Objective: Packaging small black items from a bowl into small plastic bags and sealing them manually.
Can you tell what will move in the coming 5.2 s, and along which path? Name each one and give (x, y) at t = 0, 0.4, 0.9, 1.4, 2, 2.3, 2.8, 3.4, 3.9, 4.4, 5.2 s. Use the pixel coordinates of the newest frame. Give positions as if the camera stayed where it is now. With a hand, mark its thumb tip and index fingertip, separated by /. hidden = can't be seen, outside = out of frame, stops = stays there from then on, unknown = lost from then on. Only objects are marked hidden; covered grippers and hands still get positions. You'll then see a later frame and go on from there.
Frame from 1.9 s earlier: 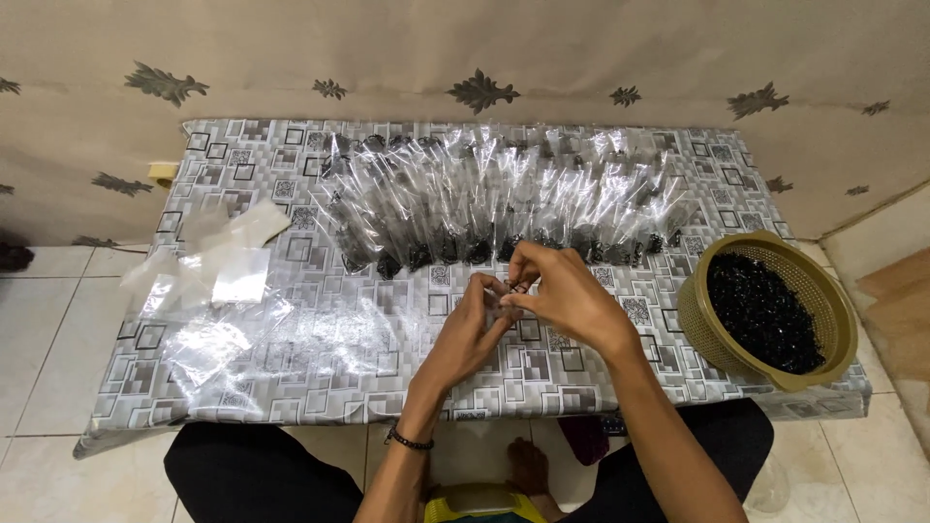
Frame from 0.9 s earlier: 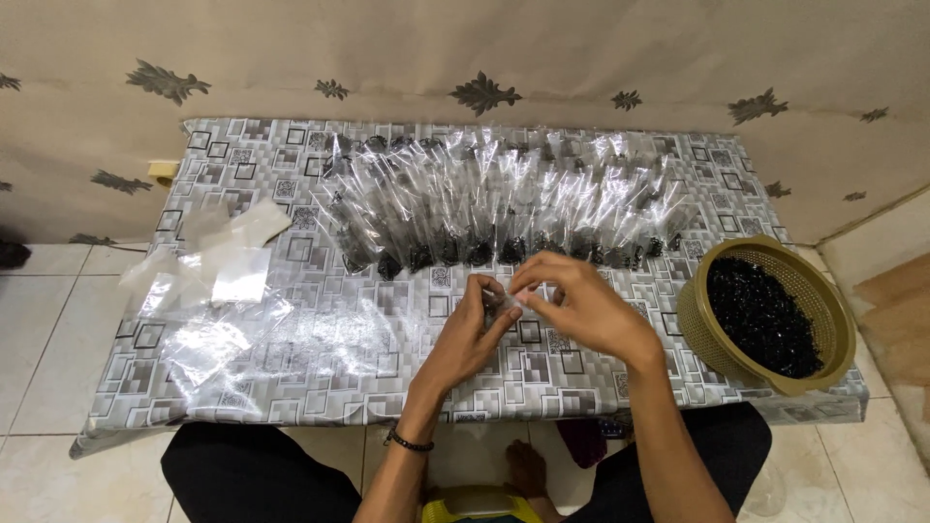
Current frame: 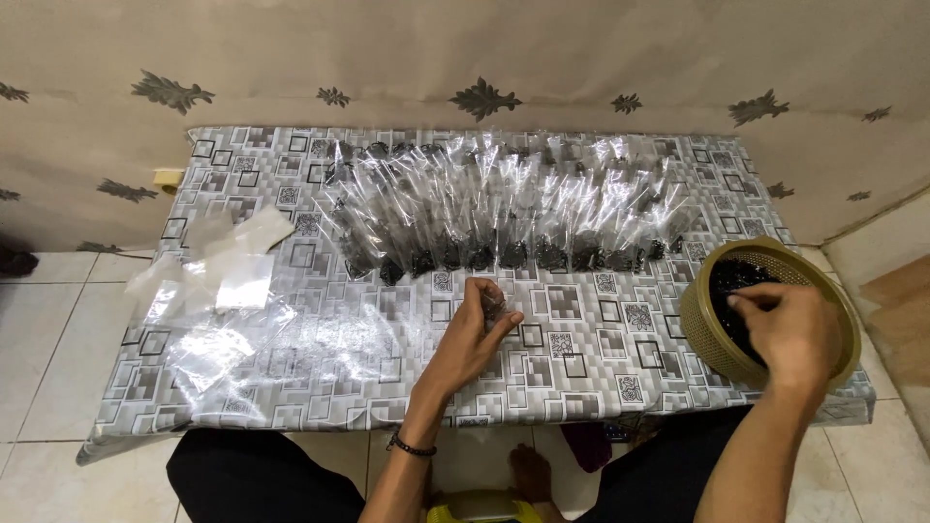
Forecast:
small clear plastic bag with black items: (493, 307) (492, 308) (498, 309) (500, 307) (507, 291) (511, 295) (509, 306) (507, 296) (505, 299) stops
pinch of small black items: (728, 296) (699, 266) (514, 299) hidden hidden hidden hidden hidden hidden hidden hidden
left hand: (519, 315)/(500, 303) (521, 319)/(500, 303) (523, 321)/(501, 299) (521, 321)/(500, 299) (496, 301)/(484, 265) (493, 305)/(487, 270) (490, 302)/(495, 282) (498, 306)/(500, 295) (513, 318)/(505, 282) (513, 321)/(507, 276) (506, 311)/(496, 274)
right hand: (730, 299)/(735, 295) (697, 278)/(707, 262) (519, 305)/(517, 293) (517, 298)/(512, 286) (518, 301)/(511, 304) (541, 296)/(532, 301) (543, 302)/(518, 308) (530, 308)/(507, 308) (536, 305)/(503, 305) (544, 301)/(508, 302) (751, 314)/(759, 293)

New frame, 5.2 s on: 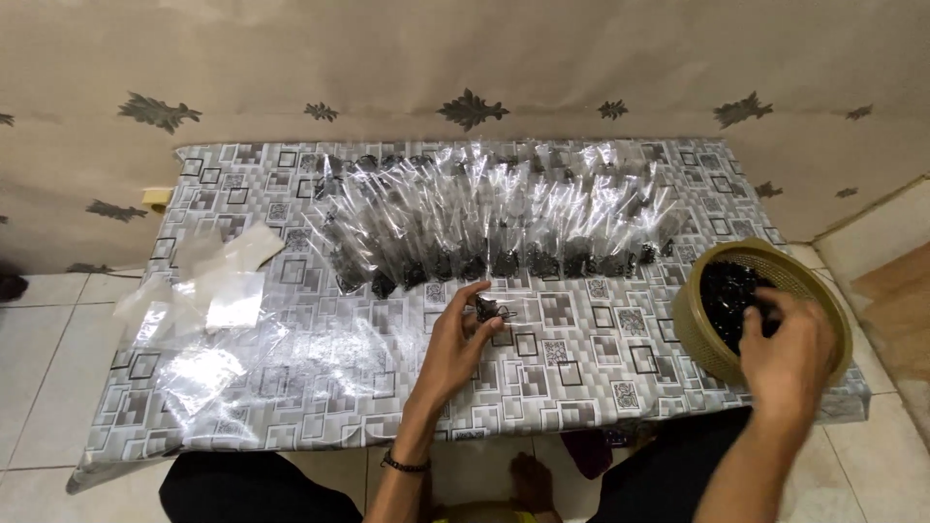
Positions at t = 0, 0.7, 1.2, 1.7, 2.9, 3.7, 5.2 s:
pinch of small black items: hidden (767, 287) (528, 305) (519, 308) hidden hidden hidden
right hand: (744, 315)/(751, 295) (768, 293)/(773, 288) (533, 313)/(531, 306) (540, 306)/(528, 299) (515, 333)/(507, 309) (507, 341)/(499, 321) (512, 339)/(505, 316)

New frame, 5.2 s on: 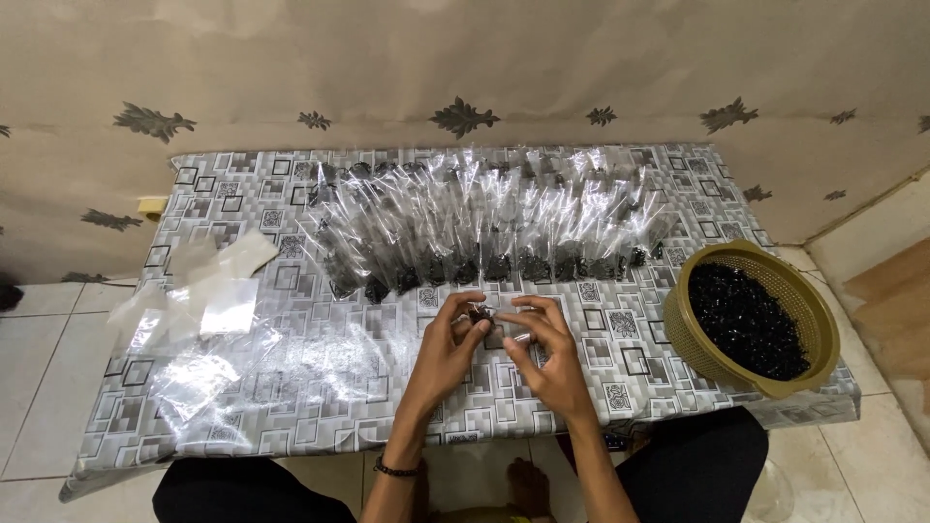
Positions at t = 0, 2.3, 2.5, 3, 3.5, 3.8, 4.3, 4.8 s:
small clear plastic bag with black items: (487, 320) (491, 299) (498, 274) (479, 269) (470, 269) (470, 269) hidden hidden
small clear plastic bag: hidden hidden hidden hidden hidden (224, 367) (440, 321) (455, 299)
left hand: (486, 324)/(487, 296) (483, 293)/(484, 286) (495, 274)/(489, 271) (469, 270)/(459, 261) (274, 370)/(253, 341) (267, 367)/(258, 363) (435, 309)/(439, 303) (447, 285)/(449, 281)

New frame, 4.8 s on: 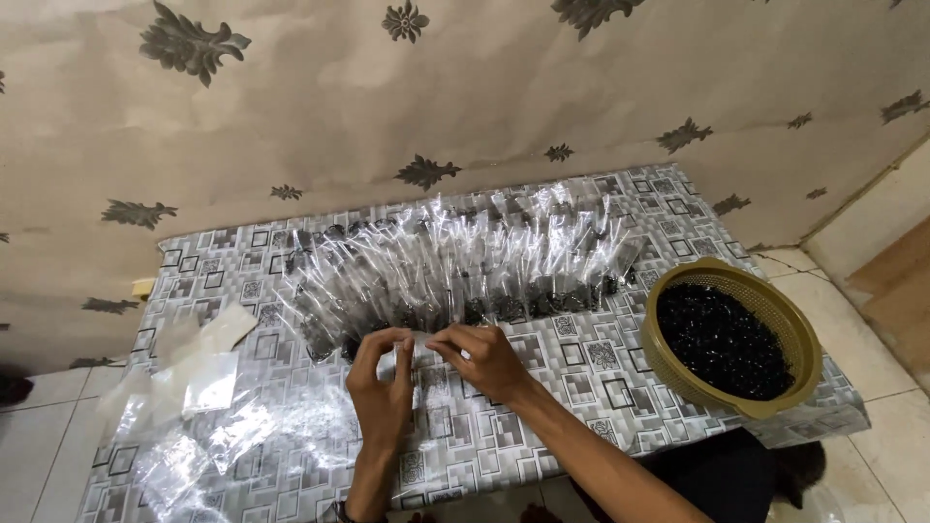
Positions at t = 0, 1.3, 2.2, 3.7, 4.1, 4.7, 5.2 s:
small clear plastic bag: (421, 353) (445, 328) (451, 322) stops
left hand: (410, 341)/(412, 336) (458, 332)/(450, 329) (440, 331)/(443, 313) (432, 322)/(438, 305) (426, 319)/(432, 301) (426, 321)/(432, 302) (431, 325)/(437, 302)
right hand: (429, 350)/(429, 341) (455, 322)/(443, 315) (473, 315)/(458, 305) (457, 332)/(458, 322) (460, 334)/(467, 320) (460, 336)/(465, 314) (459, 342)/(452, 333)

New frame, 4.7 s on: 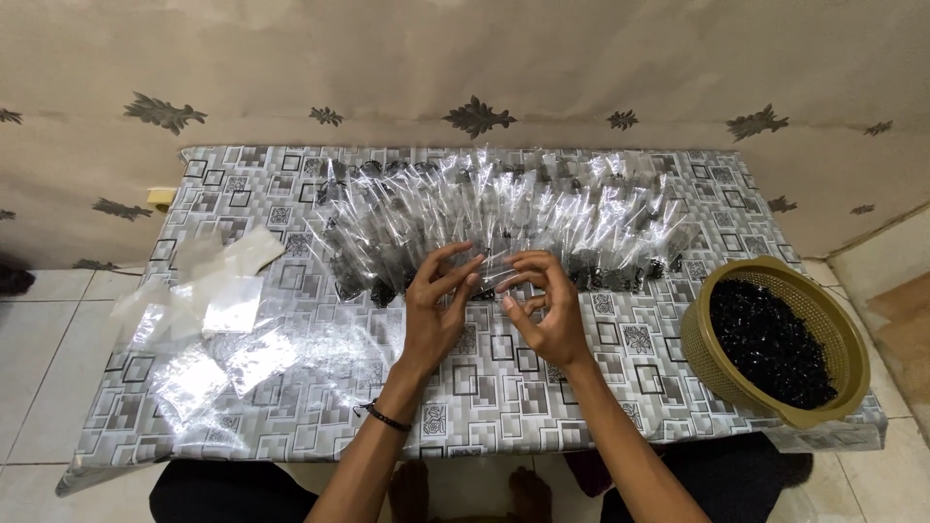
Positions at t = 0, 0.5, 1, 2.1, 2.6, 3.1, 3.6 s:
left hand: (474, 273)/(484, 254) (478, 279)/(490, 255) (476, 279)/(478, 256) (492, 305)/(499, 279) (490, 311)/(490, 285) (493, 285)/(497, 269) (489, 280)/(497, 275)
right hand: (508, 294)/(515, 272) (504, 300)/(496, 290) (493, 305)/(483, 273) (474, 331)/(473, 300) (485, 309)/(480, 304) (495, 293)/(500, 296) (496, 287)/(510, 288)

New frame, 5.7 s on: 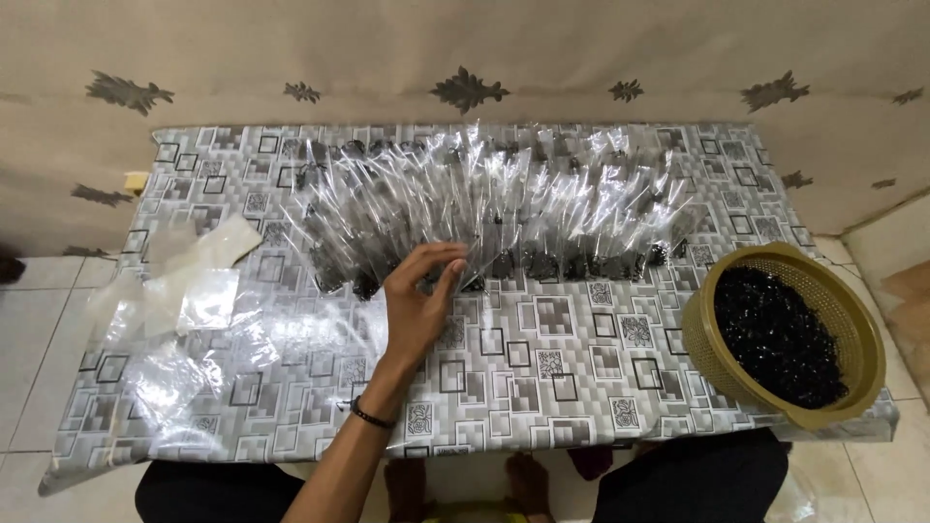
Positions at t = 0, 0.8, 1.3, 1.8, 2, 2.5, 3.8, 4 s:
pinch of small black items: hidden hidden hidden (793, 308) (816, 302) (697, 244) (499, 247) hidden
left hand: (462, 261)/(468, 255) (462, 262)/(471, 256) (467, 266)/(472, 254) (471, 266)/(476, 254) (472, 266)/(478, 254) stops

